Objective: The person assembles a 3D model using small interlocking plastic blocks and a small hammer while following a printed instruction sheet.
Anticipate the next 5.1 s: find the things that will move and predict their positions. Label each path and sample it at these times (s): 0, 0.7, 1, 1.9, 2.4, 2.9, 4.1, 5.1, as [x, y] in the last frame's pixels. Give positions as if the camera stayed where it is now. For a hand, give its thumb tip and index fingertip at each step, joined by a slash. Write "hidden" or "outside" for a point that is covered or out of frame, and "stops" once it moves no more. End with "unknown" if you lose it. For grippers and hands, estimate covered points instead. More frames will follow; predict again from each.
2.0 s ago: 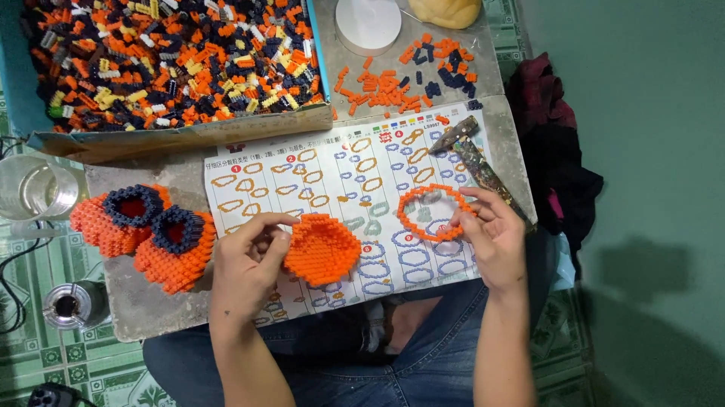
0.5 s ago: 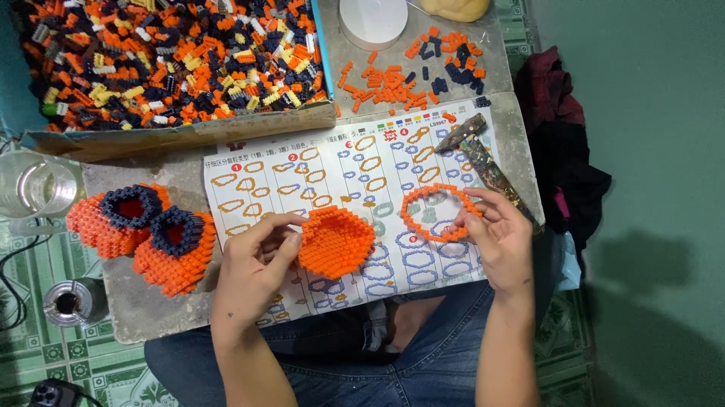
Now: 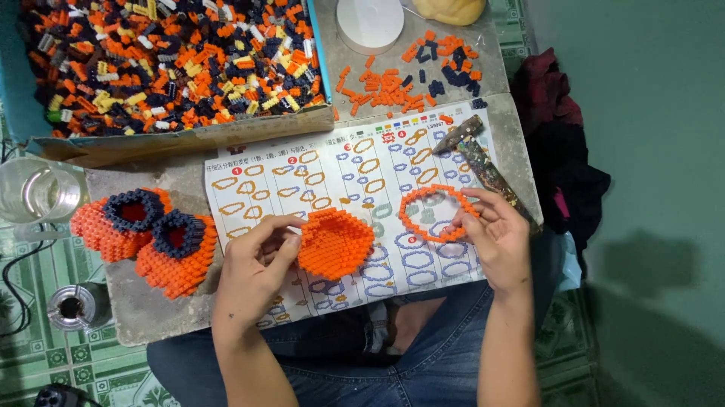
orange bowl-shaped block assembly: [335, 243] [338, 244] [338, 246] [338, 245] [338, 246] [337, 246] [313, 234] [232, 242]
left hand: [297, 236]/[306, 227] [304, 240]/[308, 227] [302, 242]/[310, 228] [300, 240]/[306, 227] [301, 240]/[306, 229] [300, 239]/[305, 230] [281, 230]/[281, 212] [192, 264]/[168, 234]

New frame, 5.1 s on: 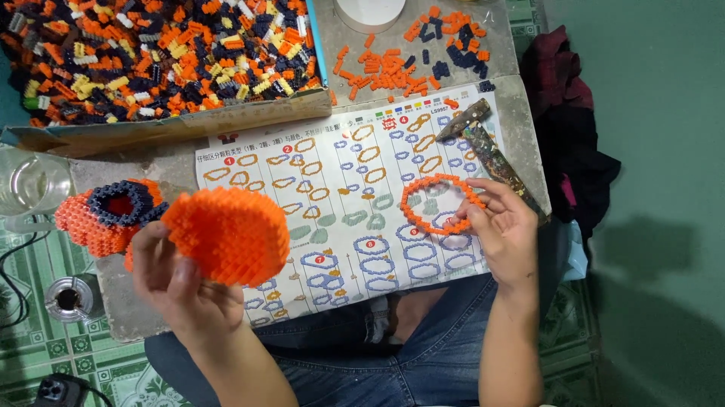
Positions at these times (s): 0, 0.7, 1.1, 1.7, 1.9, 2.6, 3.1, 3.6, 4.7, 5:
orange bowl-shaped block assembly: [230, 235] [272, 362] [308, 363] [310, 349] [315, 330] [323, 275] [321, 270] [321, 270] [316, 289] [320, 285]
left hand: [189, 259]/[162, 229] [235, 337]/[234, 317] [264, 343]/[281, 328] [271, 329]/[285, 312] [281, 315]/[291, 298] [289, 270]/[293, 250] [280, 292]/[266, 253] [336, 311]/[298, 258] [340, 326]/[293, 280] [340, 318]/[294, 281]

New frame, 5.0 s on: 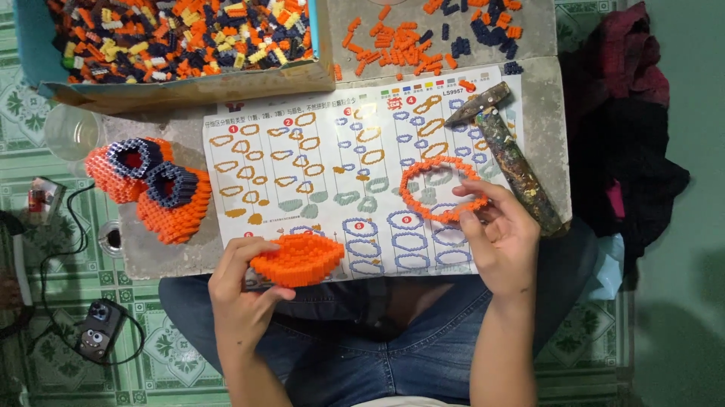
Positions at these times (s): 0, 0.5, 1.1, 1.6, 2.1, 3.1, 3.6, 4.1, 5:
orange bowl-shaped block assembly: [298, 260] [299, 261] [299, 261] [302, 268] [302, 273] [317, 257] [325, 257] [325, 257] [377, 237]
orange block ring: [442, 189] [441, 192] [440, 191] [436, 191] [435, 191] [434, 191] [445, 180] [435, 179] [428, 174]
left hand: [305, 294]/[276, 252] [300, 293]/[276, 257] [296, 293]/[274, 257] [296, 303]/[276, 266] [293, 305]/[276, 267] [308, 294]/[290, 257] [291, 292]/[270, 273] [315, 304]/[297, 262] [366, 277]/[358, 250]
right hand: [463, 221]/[467, 184] [461, 221]/[465, 185] [461, 219]/[465, 186] [458, 218]/[462, 185] [456, 215]/[461, 182] [454, 214]/[459, 184] [448, 221]/[461, 182] [441, 224]/[448, 187] [442, 206]/[447, 180]

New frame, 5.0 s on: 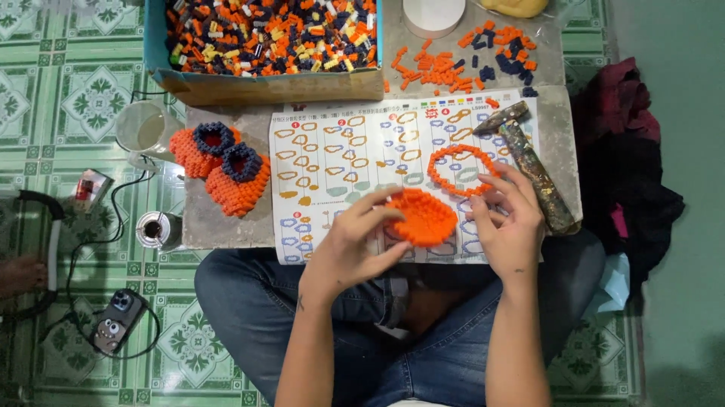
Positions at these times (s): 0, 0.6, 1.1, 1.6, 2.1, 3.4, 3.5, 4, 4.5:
orange bowl-shaped block assembly: [420, 217] [415, 223] [412, 225] [408, 227] stops
left hand: [411, 248]/[406, 223] [399, 240]/[393, 224] [391, 228]/[390, 218] [387, 227]/[390, 218] [383, 230]/[387, 223] [380, 236]/[390, 225] stops
right hand: [474, 198]/[479, 176] [476, 203]/[477, 192] [429, 235]/[434, 230] [422, 239]/[424, 240] [418, 243]/[424, 240] [417, 246]/[423, 242] [416, 246]/[423, 242] [416, 247]/[428, 237] [414, 247]/[430, 232]

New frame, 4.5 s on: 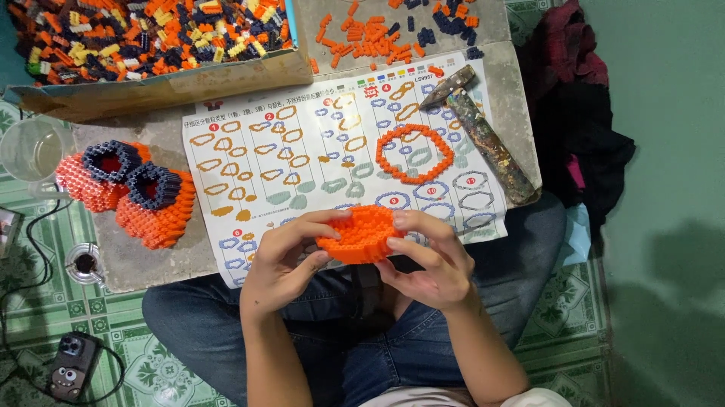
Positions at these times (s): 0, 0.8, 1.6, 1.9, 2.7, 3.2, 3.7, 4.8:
orange bowl-shaped block assembly: [361, 234] [371, 217] [378, 211] [378, 210] [380, 211] [378, 209] [377, 210] [350, 229]
left hand: [330, 250]/[340, 236] [320, 267]/[322, 246] [272, 227]/[255, 197] [271, 217]/[256, 193] [247, 186]/[244, 146] [297, 193]/[305, 169] [277, 160]/[287, 128] unknown
right hand: [373, 254]/[386, 238] [395, 243]/[392, 220] [401, 240]/[393, 213] [391, 231]/[389, 211] [393, 232]/[392, 212] [391, 233]/[389, 210] [391, 231]/[388, 209] [382, 255]/[375, 229]

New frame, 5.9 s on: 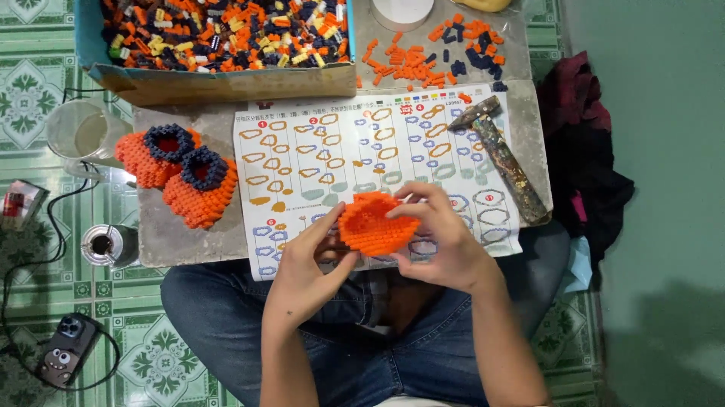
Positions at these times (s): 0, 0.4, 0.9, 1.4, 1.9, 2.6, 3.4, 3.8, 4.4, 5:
orange bowl-shaped block assembly: [377, 224] [375, 224] [382, 227] [387, 228] [385, 234] [398, 213] [400, 229] [399, 232] [396, 244] [390, 258]
left hand: [357, 258]/[342, 207] [343, 234]/[342, 208] [350, 241]/[347, 211] [352, 247]/[347, 221] [359, 250]/[349, 222] [383, 223]/[368, 190] [382, 255]/[362, 232] [380, 258]/[360, 246] [399, 274]/[382, 255] [412, 289]/[392, 250]
right hand: [391, 254]/[390, 211] [390, 253]/[389, 204] [415, 237]/[415, 210] [422, 253]/[431, 235] [415, 258]/[427, 239] [436, 221]/[432, 204] [437, 248]/[444, 226] [436, 253]/[445, 234] [431, 264]/[435, 239] [425, 278]/[425, 257]

